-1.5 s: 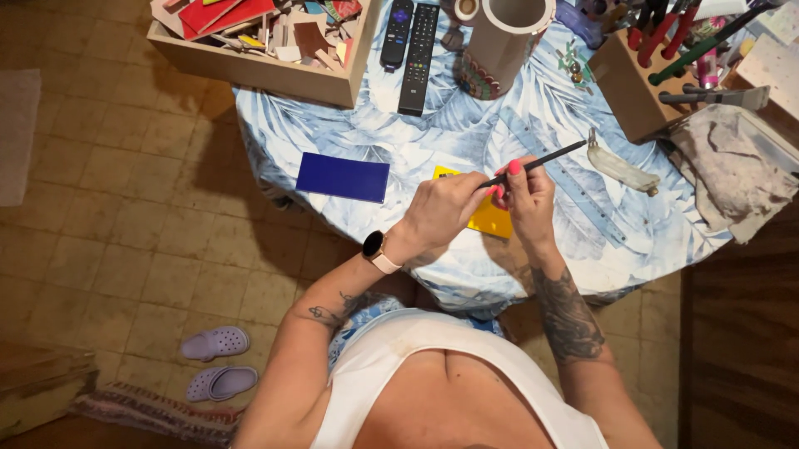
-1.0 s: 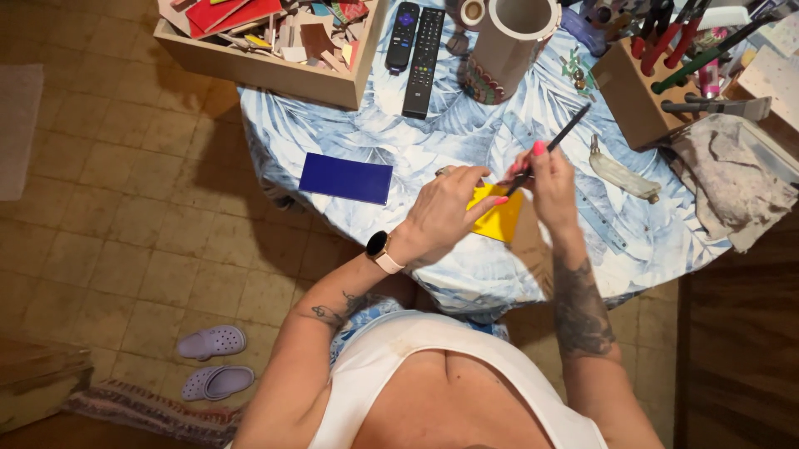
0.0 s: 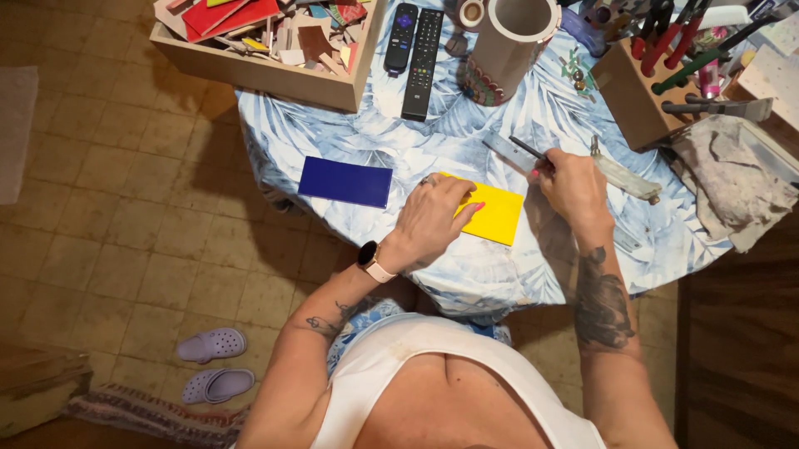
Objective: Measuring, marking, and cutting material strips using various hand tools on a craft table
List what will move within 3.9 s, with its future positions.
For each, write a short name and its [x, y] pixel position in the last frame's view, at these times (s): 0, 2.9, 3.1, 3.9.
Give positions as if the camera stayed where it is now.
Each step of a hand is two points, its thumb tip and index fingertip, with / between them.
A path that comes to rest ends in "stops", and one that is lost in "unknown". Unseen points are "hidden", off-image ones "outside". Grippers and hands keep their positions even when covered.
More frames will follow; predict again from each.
left hand: [475, 207]/[474, 189] [466, 172]/[472, 167] [464, 173]/[470, 167] [456, 170]/[462, 165]

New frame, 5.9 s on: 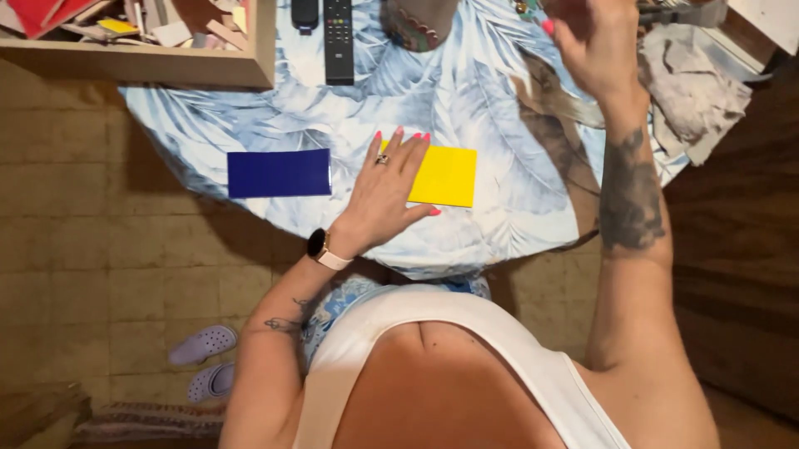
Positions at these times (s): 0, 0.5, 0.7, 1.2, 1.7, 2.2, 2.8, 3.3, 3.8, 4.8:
yellow rectangular glass tile: [428, 175] [428, 173] [429, 174] [431, 174] [420, 169] [418, 161] stops
clear-handled glass cutter: hidden [563, 110] [554, 115] [530, 142] [516, 157] [500, 178] [494, 182] [491, 185] [490, 188] [480, 181]
left hand: [438, 211]/[426, 142] [460, 224]/[427, 154] [454, 244]/[439, 171] [414, 213]/[476, 165] [414, 204]/[435, 126] [409, 194]/[370, 125] [396, 218]/[367, 152] [397, 211]/[367, 154] [395, 208]/[366, 152] [393, 218]/[366, 153]
right hand: [554, 34]/[561, 21] [565, 118]/[571, 92] [555, 125]/[557, 105] [531, 147]/[526, 132] [502, 165]/[503, 151] [502, 186]/[498, 172] [498, 192]/[497, 176] [495, 191]/[496, 175] [497, 196]/[499, 182] [484, 189]/[502, 180]

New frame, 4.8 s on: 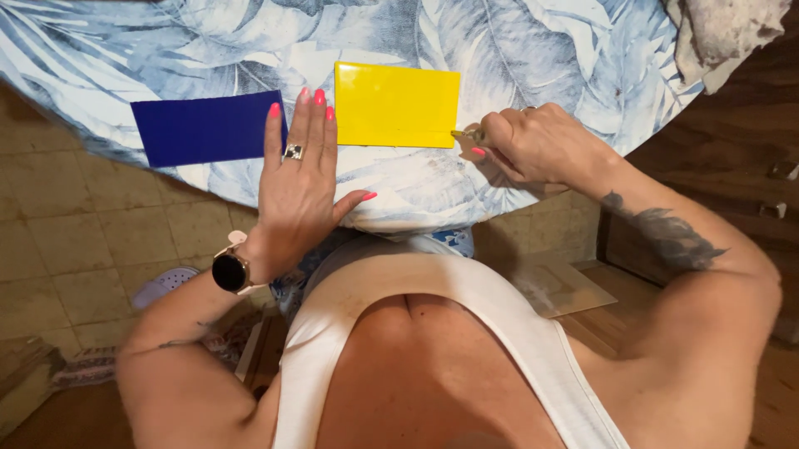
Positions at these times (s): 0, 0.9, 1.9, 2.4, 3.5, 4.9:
clear-handled glass cutter: [478, 135] [479, 134] [470, 133] [467, 133] [456, 134] [459, 137]
left hand: [375, 195]/[331, 109] [381, 194]/[334, 107] [380, 192]/[333, 106] [379, 192]/[334, 107] [425, 171]/[405, 115] [435, 137]/[443, 139]
right hand: [483, 146]/[505, 134] [483, 146]/[501, 133] [475, 147]/[500, 131] [468, 149]/[494, 133] [456, 149]/[480, 134] [470, 159]/[489, 136]

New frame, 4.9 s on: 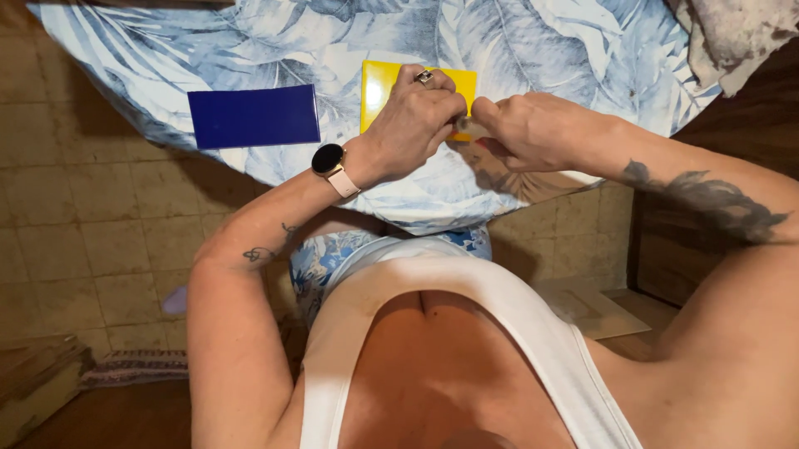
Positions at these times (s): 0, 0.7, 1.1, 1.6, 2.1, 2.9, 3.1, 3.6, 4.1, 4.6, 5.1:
clear-handled glass cutter: [469, 122] [468, 127] [466, 126] [465, 125] [455, 123] [442, 124] [438, 124] [429, 124] [415, 121] [403, 121] [391, 121]
left hand: [447, 122]/[454, 121] [428, 154]/[412, 85] [389, 171]/[349, 95] [383, 188]/[352, 98] [386, 193]/[349, 99] [383, 192]/[350, 97] [384, 192]/[349, 97] [388, 193]/[349, 99] [389, 190]/[349, 100] [388, 191]/[348, 100] [388, 197]/[353, 101]
right hand: [480, 145]/[498, 123] [482, 151]/[494, 131] [478, 145]/[493, 125] [478, 139]/[490, 122] [463, 141]/[480, 121] [454, 143]/[466, 119] [452, 144]/[463, 120] [445, 143]/[451, 121] [421, 144]/[437, 120] [415, 142]/[423, 120] [405, 141]/[409, 118]

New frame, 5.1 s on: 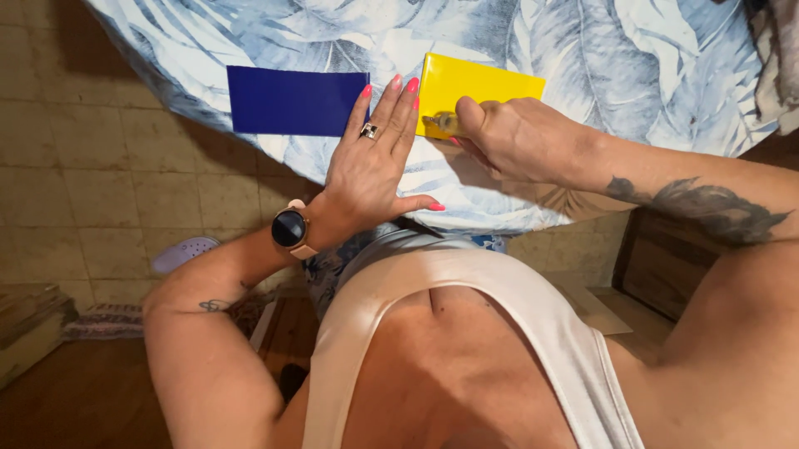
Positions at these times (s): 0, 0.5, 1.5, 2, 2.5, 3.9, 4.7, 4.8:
yellow rectangular glass tile: [479, 102] [479, 102] [479, 102] [479, 102] [539, 120] [528, 118] [517, 133] [518, 136]
clear-handled glass cutter: [449, 122] [465, 113] [527, 158] [601, 175] [707, 86] [755, 130] stops
left hand: [440, 207]/[419, 100] [446, 208]/[421, 108] [438, 163]/[453, 67] [441, 160]/[462, 66] [552, 176]/[629, 71] [565, 153]/[569, 31] [519, 140]/[536, 36] [518, 139]/[535, 35]
right hand: [466, 149]/[476, 125] [472, 136]/[490, 115] [537, 165]/[554, 142] [607, 180]/[636, 166] [708, 131]/[747, 72] [643, 119]/[662, 91] [655, 109]/[629, 89] [652, 111]/[624, 90]

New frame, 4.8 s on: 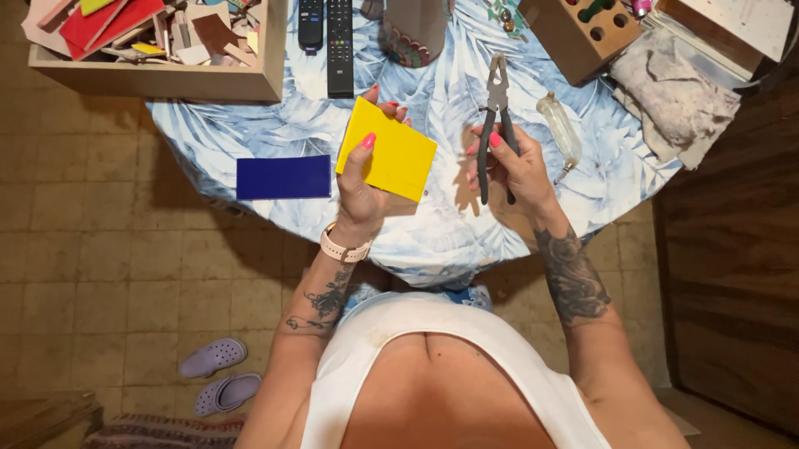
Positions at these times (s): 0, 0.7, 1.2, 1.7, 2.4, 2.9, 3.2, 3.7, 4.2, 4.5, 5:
yellow rectangular glass tile: [386, 150] [396, 157] [391, 167] stops
black-handled pliers: [497, 123] [469, 125] [434, 128] [422, 148] [442, 138] [449, 146] [456, 151] [448, 141] [403, 117] [405, 111] [413, 126]
left hand: [368, 141]/[374, 91] [370, 116]/[353, 91] [437, 156]/[434, 157] [396, 138]/[389, 178] [423, 140]/[422, 163] [429, 168]/[429, 194] [433, 161]/[433, 192] [432, 145]/[434, 172] [393, 122]/[401, 160] [393, 121]/[405, 131] [394, 109]/[397, 150]
right hand: [492, 136]/[477, 130] [456, 158]/[476, 123] [457, 148]/[448, 128] [443, 138]/[438, 162] [465, 84]/[455, 79] [454, 51]/[463, 108] [452, 43]/[471, 107] [441, 34]/[463, 96] [410, 100]/[389, 89] [415, 121]/[404, 116] [424, 125]/[420, 162]

